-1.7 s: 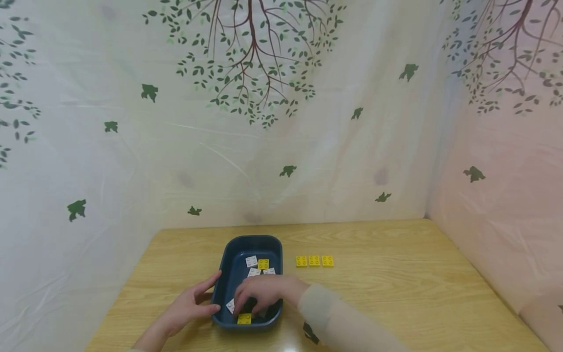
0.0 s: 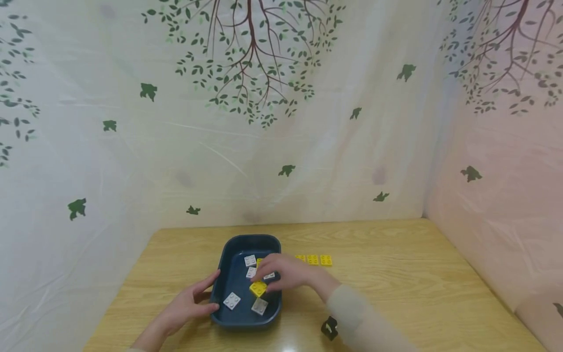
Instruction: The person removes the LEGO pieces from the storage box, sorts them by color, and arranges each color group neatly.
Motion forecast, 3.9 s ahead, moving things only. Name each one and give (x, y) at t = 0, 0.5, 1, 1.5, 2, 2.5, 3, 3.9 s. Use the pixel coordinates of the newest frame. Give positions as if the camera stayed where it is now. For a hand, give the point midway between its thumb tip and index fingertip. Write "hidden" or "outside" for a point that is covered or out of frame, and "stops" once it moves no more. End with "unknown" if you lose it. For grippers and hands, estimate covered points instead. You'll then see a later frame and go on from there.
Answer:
yellow square LEGO piece: (258, 288) (288, 272) (319, 263) (332, 259) (340, 257) stops
right hand: (260, 286) (290, 270) (320, 262) (334, 258) (341, 257) stops

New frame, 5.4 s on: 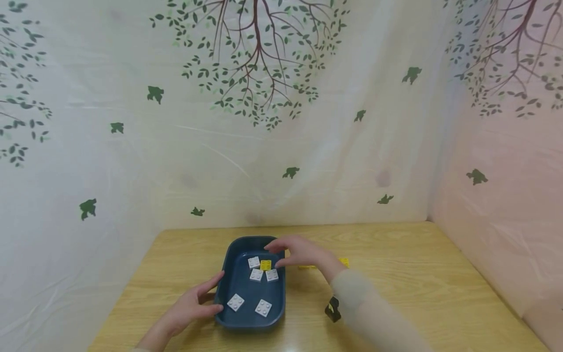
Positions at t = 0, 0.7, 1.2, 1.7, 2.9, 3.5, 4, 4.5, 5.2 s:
yellow square LEGO piece: (266, 265) (266, 265) hidden hidden hidden (250, 281) stops
white square LEGO piece: (254, 262) (254, 262) (254, 262) (250, 262) (237, 284) stops
white square LEGO piece: (256, 275) (256, 275) (254, 275) (252, 276) hidden (254, 292) stops
right hand: (271, 258) (251, 262) (248, 264) (247, 270) (238, 291) (246, 279) (250, 279) stops

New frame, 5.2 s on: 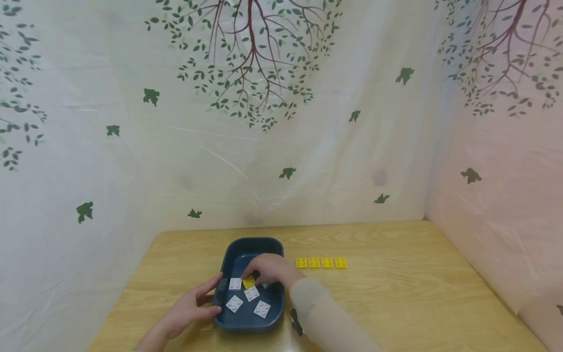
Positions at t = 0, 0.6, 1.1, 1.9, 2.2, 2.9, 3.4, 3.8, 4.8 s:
yellow square LEGO piece: (248, 282) (246, 277) (244, 272) (258, 270) (277, 267) (323, 265) (342, 263) (351, 262) (353, 263)
right hand: (249, 281) (247, 277) (245, 271) (259, 269) (278, 265) (324, 264) (343, 260) (352, 260) (354, 261)

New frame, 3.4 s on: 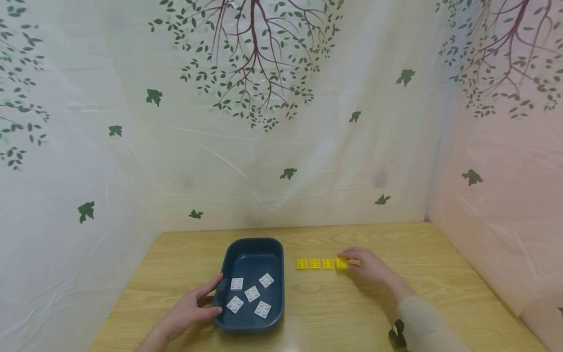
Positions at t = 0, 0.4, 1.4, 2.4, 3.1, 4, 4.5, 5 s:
yellow square LEGO piece: (342, 263) (352, 262) (353, 264) hidden (354, 263) stops
right hand: (344, 260) (353, 261) (355, 262) (330, 260) (301, 269) (251, 285) (236, 291) (233, 295)

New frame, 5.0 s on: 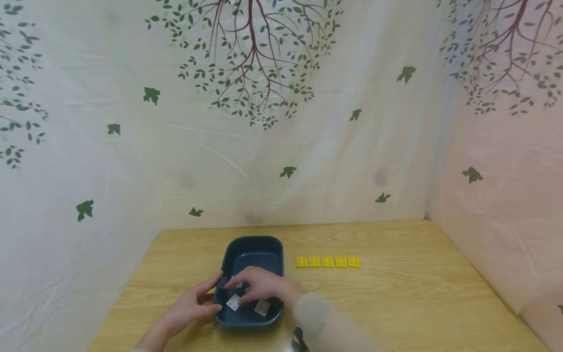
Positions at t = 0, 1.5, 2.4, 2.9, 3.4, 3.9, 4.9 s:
white square LEGO piece: (233, 302) (235, 302) (246, 286) (278, 271) (299, 273) (302, 278) (304, 282)
right hand: (233, 295) (235, 303) (244, 287) (276, 272) (297, 273) (301, 278) (302, 283)

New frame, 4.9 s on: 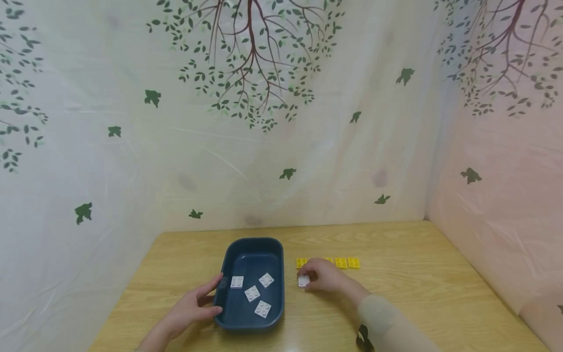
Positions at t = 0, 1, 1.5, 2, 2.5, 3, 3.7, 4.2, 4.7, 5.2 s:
right hand: (302, 282) (299, 269) (286, 265) (259, 277) (246, 285) (237, 282) (236, 283) (238, 278) (238, 284) (239, 288)

